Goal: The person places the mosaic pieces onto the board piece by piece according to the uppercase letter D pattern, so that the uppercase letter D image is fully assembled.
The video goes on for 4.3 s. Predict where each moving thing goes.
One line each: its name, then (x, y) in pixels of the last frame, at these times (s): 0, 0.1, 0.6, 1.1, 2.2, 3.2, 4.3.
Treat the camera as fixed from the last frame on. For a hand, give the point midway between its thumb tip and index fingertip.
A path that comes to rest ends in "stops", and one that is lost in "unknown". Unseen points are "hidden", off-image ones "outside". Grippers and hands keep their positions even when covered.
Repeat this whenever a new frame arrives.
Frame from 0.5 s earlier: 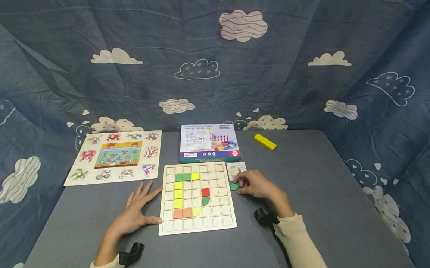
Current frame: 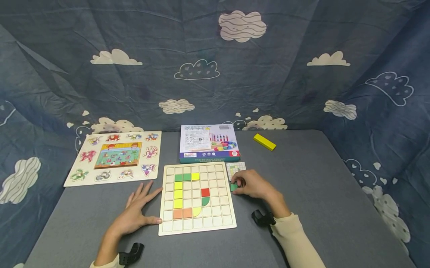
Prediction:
green quarter-circle mosaic piece: (234, 187) (234, 187) (233, 184) (233, 183) (210, 184) (203, 183) (204, 184)
right hand: (238, 188) (238, 188) (238, 184) (238, 180) (215, 179) (208, 178) (210, 182)

